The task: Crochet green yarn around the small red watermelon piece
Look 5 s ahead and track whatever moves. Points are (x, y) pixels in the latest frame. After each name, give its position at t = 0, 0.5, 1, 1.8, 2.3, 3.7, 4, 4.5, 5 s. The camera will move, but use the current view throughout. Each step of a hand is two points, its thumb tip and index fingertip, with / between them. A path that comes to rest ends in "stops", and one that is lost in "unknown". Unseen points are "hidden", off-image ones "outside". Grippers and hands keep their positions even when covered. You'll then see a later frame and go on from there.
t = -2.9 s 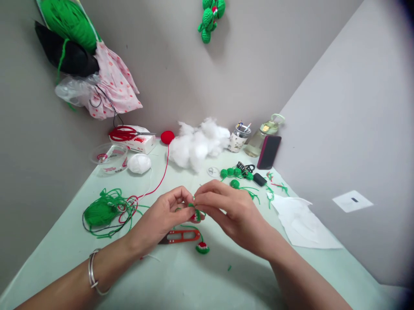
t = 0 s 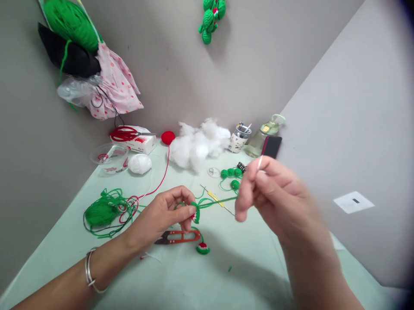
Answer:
silver yarn needle: (260, 163) (222, 182) (206, 203) (200, 205) hidden (206, 200) (205, 201) (206, 200) (201, 201)
right hand: (258, 171)/(255, 179) (235, 177)/(232, 182) (217, 197)/(210, 205) (208, 202)/(204, 208) (204, 208)/(195, 211) (217, 195)/(213, 202) (216, 196)/(211, 203) (217, 195)/(213, 203) (207, 198)/(202, 202)

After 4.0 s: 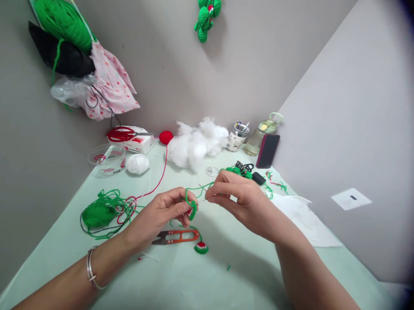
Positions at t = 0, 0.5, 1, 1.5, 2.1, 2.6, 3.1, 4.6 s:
silver yarn needle: (202, 200) (204, 199) (199, 200) (190, 200) (266, 143) (201, 196) (197, 198) (260, 160)
right hand: (214, 195)/(209, 202) (215, 194)/(210, 203) (205, 197)/(200, 201) (200, 203)/(194, 208) (276, 147)/(276, 154) (212, 194)/(206, 200) (208, 196)/(202, 203) (256, 167)/(252, 176)

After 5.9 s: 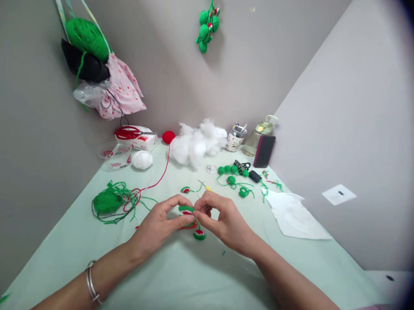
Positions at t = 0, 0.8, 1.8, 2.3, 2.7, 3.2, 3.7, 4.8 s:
crocheted watermelon slice: (186, 211) (177, 210) (177, 213) (178, 214) (176, 211) (178, 209) (185, 222) (192, 239)
silver yarn needle: (195, 212) (189, 209) (187, 214) (186, 214) (188, 212) (188, 208) hidden (224, 182)
left hand: (194, 211)/(193, 211) (182, 208)/(184, 210) (184, 214)/(184, 215) (184, 215)/(185, 218) (183, 209)/(180, 210) (184, 210)/(185, 213) (192, 227)/(191, 234) (201, 251)/(195, 252)
right hand: (196, 212)/(199, 219) (197, 209)/(191, 209) (191, 213)/(187, 219) (189, 214)/(187, 222) (189, 211)/(192, 218) (188, 212)/(187, 209) (188, 223)/(189, 223) (227, 176)/(229, 181)

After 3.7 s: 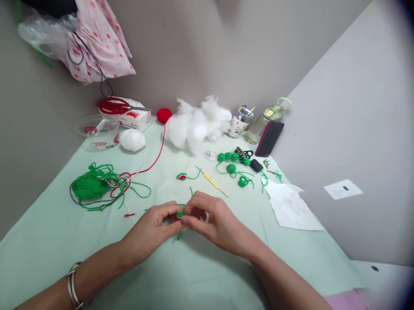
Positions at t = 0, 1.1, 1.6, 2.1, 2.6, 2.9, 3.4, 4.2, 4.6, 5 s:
crocheted watermelon slice: (180, 214) (189, 238) (194, 267) (166, 236) (157, 216) (147, 209) (148, 217) (154, 223) (144, 211) (103, 203)
orange thread snips: (174, 215) (174, 215) (174, 215) (174, 215) (163, 220) (190, 205) (180, 214) (180, 222) (215, 233) outside
silver yarn needle: hidden (228, 171) (235, 171) (215, 179) hidden hidden hidden hidden hidden hidden
left hand: (189, 220)/(187, 227) (199, 248)/(192, 247) (196, 248)/(196, 241) (176, 215)/(171, 215) (170, 208)/(170, 197) (163, 199)/(160, 189) (167, 206)/(164, 192) (171, 213)/(169, 198) (159, 198)/(158, 188) (137, 183)/(137, 176)
right hand: (185, 216)/(185, 216) (233, 164)/(234, 171) (237, 166)/(237, 169) (217, 176)/(215, 177) (181, 219)/(176, 220) (207, 195)/(200, 198) (186, 205)/(187, 205) (186, 202)/(187, 205) (204, 193)/(199, 200) (208, 180)/(203, 181)

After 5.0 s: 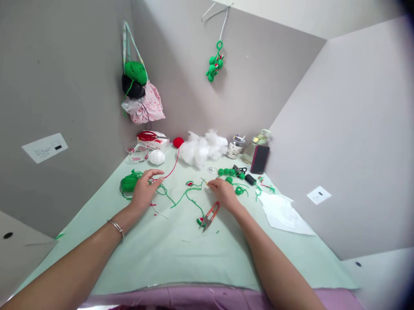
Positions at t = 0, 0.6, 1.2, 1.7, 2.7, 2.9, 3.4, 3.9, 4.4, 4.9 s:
crocheted watermelon slice: (190, 183) (190, 183) (190, 183) (190, 183) (190, 183) (190, 183) (190, 183) (184, 194) (194, 206) (192, 204)
silver yarn needle: hidden hidden hidden (219, 173) (192, 194) (195, 193) (204, 181) (188, 194) hidden hidden
left hand: (165, 178)/(164, 175) (176, 195)/(176, 197) (177, 192)/(179, 188) (175, 186)/(174, 185) (189, 198)/(189, 199) (191, 204)/(189, 214) (185, 193)/(188, 197) (187, 195)/(185, 193) (194, 209)/(192, 209) (194, 207)/(191, 208)
right hand: (210, 185)/(207, 188) (205, 195)/(204, 189) (202, 197)/(201, 190) (222, 176)/(218, 176) (195, 192)/(192, 194) (197, 191)/(193, 195) (205, 179)/(199, 178) (189, 196)/(188, 197) (196, 200)/(197, 208) (192, 204)/(196, 209)

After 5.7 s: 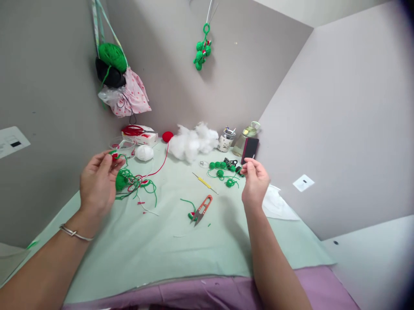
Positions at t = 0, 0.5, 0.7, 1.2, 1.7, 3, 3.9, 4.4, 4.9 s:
crocheted watermelon slice: (114, 158) (179, 201) (178, 198) (178, 199) (177, 197) (178, 201) (171, 194) (167, 190) (172, 192)
silver yarn needle: (253, 158) (182, 191) (183, 190) (183, 189) (188, 187) (184, 198) (210, 177) (235, 166) (198, 185)
left hand: (115, 153)/(115, 154) (179, 197)/(176, 195) (180, 200)/(179, 196) (180, 200)/(178, 201) (180, 197)/(178, 196) (181, 201)/(182, 202) (178, 194)/(171, 195) (174, 191)/(168, 192) (175, 193)/(170, 191)
right hand: (247, 163)/(243, 161) (178, 206)/(180, 205) (181, 200)/(181, 205) (180, 202)/(181, 203) (194, 192)/(186, 180) (188, 196)/(182, 199) (212, 173)/(211, 183) (235, 164)/(233, 171) (203, 185)/(195, 186)

